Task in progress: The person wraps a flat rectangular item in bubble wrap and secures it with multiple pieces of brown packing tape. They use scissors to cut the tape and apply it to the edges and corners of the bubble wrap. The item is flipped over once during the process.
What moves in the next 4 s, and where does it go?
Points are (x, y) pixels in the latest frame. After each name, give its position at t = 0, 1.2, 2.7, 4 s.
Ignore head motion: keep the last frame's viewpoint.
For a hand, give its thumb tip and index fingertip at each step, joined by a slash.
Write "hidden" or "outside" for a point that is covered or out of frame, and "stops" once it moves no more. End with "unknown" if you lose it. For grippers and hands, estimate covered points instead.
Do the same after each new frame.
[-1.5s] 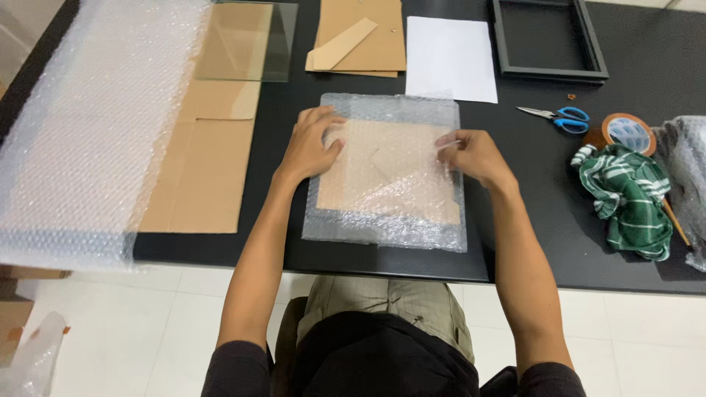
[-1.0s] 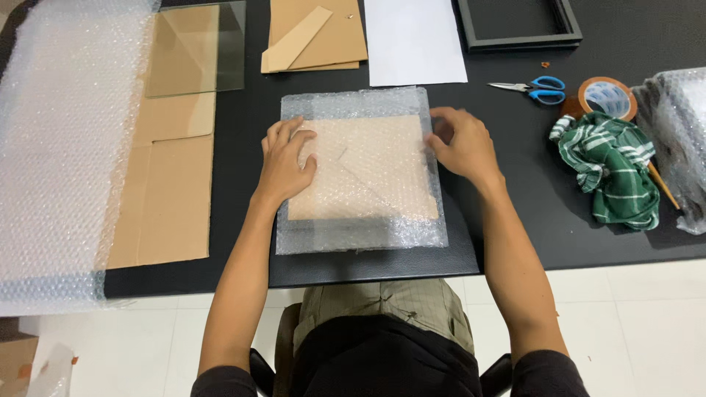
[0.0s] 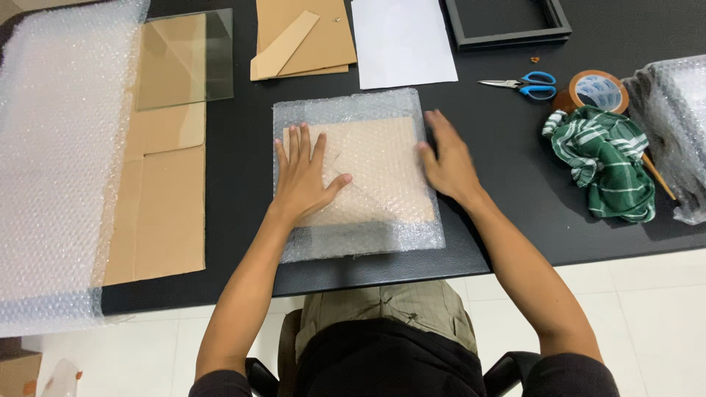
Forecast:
green plaid cloth: (602, 160) (602, 160) (602, 160) (565, 185)
left hand: (354, 178)/(323, 138) (370, 189)/(378, 151) (379, 133)/(387, 119) (532, 177)/(535, 163)
right hand: (422, 144)/(427, 113) (432, 146)/(432, 142) (437, 149)/(433, 147) (594, 136)/(595, 131)

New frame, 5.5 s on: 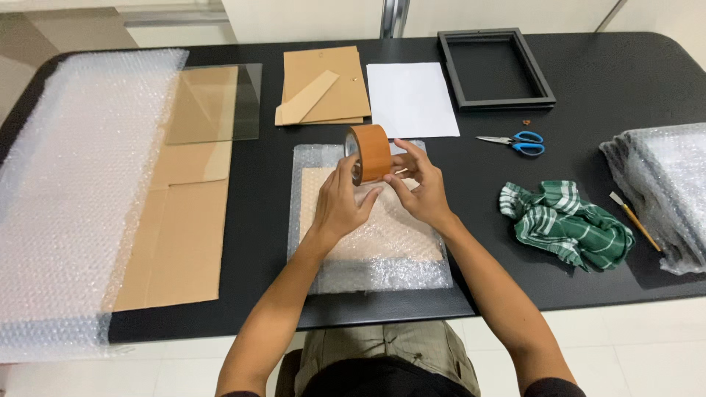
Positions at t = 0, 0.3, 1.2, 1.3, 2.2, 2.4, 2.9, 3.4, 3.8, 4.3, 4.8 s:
left hand: (380, 189)/(359, 155) (367, 176)/(363, 157) (374, 181)/(367, 175) (376, 184)/(367, 176) (378, 184)/(367, 180) (376, 184)/(365, 180) (377, 183)/(365, 177) (383, 188)/(370, 181) stops
right hand: (386, 175)/(397, 138) (384, 179)/(394, 147) (388, 180)/(390, 168) (386, 180)/(389, 168) (387, 177)/(388, 162) (386, 179)/(387, 167) (385, 177)/(384, 165) (396, 172)/(392, 169) (394, 177)/(395, 176) (394, 168)/(391, 168) (395, 172)/(396, 173)

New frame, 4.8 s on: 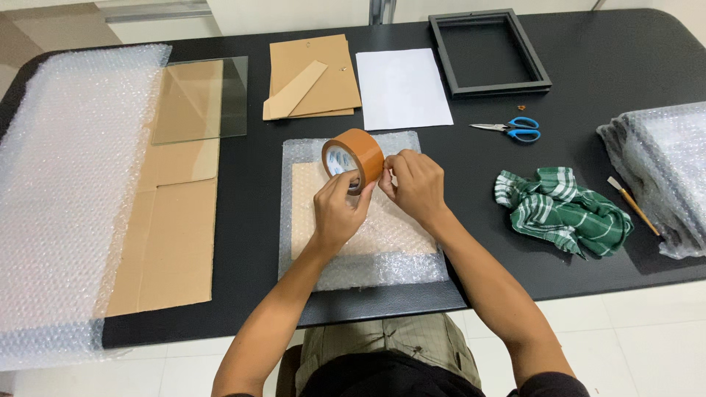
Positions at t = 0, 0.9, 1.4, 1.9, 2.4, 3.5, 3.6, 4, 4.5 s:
brown packing tape roll: (353, 159) (355, 157) (360, 159) (354, 155) (369, 163) (458, 174) (470, 177) (490, 185) (494, 182)
left hand: (375, 184)/(363, 178) (373, 182)/(360, 175) (371, 180)/(363, 173) (371, 181)/(360, 174) (377, 182)/(369, 177) (463, 153)/(458, 150) (476, 154)/(474, 152) (494, 160)/(489, 163) (489, 153)/(479, 122)
right hand: (387, 166)/(389, 167) (383, 171)/(388, 173) (382, 169)/(385, 175) (383, 166)/(378, 168) (386, 179)/(387, 177) (484, 150)/(482, 153) (498, 156)/(495, 157) (515, 162)/(512, 165) (520, 158)/(516, 160)

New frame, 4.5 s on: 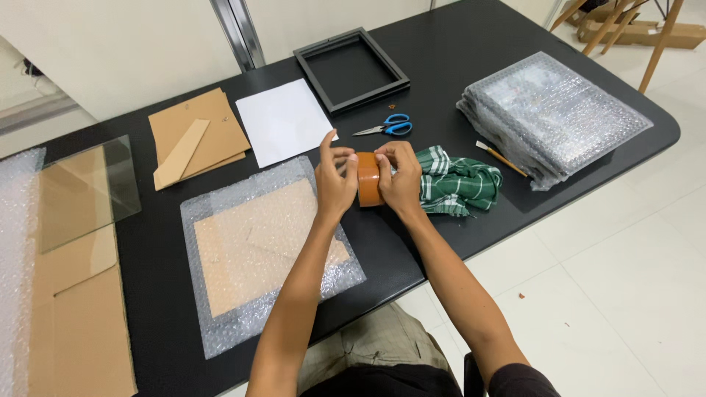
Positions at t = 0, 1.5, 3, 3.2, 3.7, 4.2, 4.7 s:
brown packing tape roll: (368, 179) (351, 181) (355, 199) stops
blue-handled scissors: (385, 127) (389, 125) (388, 177) stops
left hand: (352, 156)/(336, 132) (337, 156)/(336, 161) (350, 201)/(346, 177) stops
right hand: (381, 152)/(379, 154) (399, 138)/(404, 126) (401, 188)/(390, 173) (400, 190)/(389, 177) (402, 186)/(390, 178) stops

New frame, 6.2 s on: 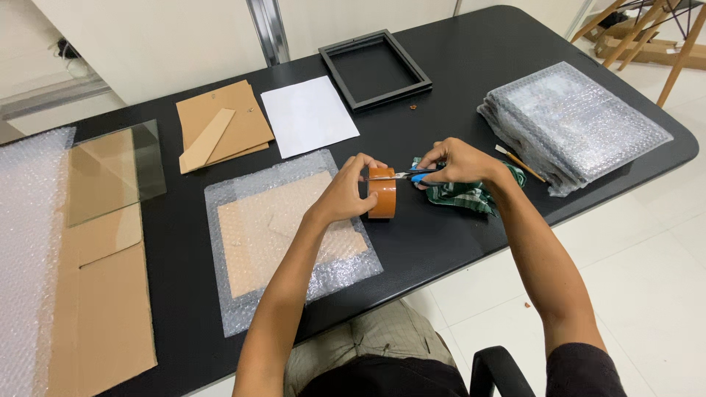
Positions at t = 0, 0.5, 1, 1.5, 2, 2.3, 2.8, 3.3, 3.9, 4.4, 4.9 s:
brown packing tape roll: (382, 194) (382, 194) (377, 186) (389, 140) (380, 151) stops
blue-handled scissors: (408, 174) (425, 161) (389, 172) (361, 146) (336, 186) (311, 197) (312, 195) (314, 195) (317, 191) (379, 192) (384, 202)
small piece of brown tape: (378, 167) (376, 163) (352, 145) (303, 168) (278, 174) (281, 176) (290, 180) (292, 180) (288, 185) (302, 189) (325, 197)
left hand: (377, 198)/(374, 174) (378, 197)/(371, 165) (366, 175)/(348, 149) (297, 177)/(295, 172) (274, 185)/(270, 181) (277, 188)/(274, 184) (285, 190)/(283, 187) (287, 191)/(285, 186) (286, 192)/(284, 188) (300, 196)/(298, 190) (324, 205)/(324, 198)
right hand: (422, 182)/(411, 171) (434, 180)/(429, 166) (379, 195)/(384, 187) (375, 164)/(382, 148) (339, 197)/(334, 183) (323, 210)/(319, 211) (320, 209)/(321, 211) (324, 208)/(325, 211) (333, 201)/(328, 200) (393, 208)/(398, 197) (333, 200)/(331, 189)

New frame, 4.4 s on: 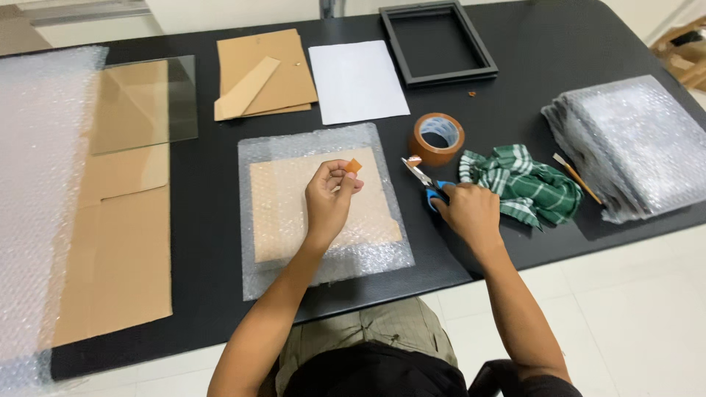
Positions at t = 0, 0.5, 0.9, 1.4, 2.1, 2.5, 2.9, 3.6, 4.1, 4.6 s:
blue-handled scissors: (429, 184) (441, 199) stops
small piece of brown tape: (353, 167) (376, 181) (394, 161) (394, 160) (387, 171) (388, 170) (388, 166) (389, 160) (390, 169) (384, 175)
left hand: (350, 174)/(348, 166) (373, 189)/(374, 180) (360, 184)/(340, 151) (366, 202)/(354, 179) (376, 209)/(367, 182) (376, 208)/(372, 184) (375, 208)/(372, 184) (382, 208)/(374, 187) (381, 205)/(381, 187) (383, 207)/(383, 193)
right hand: (438, 203)/(445, 192) (385, 185)/(384, 173) (399, 160)/(397, 158) (399, 181)/(398, 161) (394, 174)/(392, 168) (395, 173)/(393, 167) (396, 174)/(391, 166) (402, 176)/(393, 161) (395, 172)/(393, 166) (391, 179)/(390, 173)

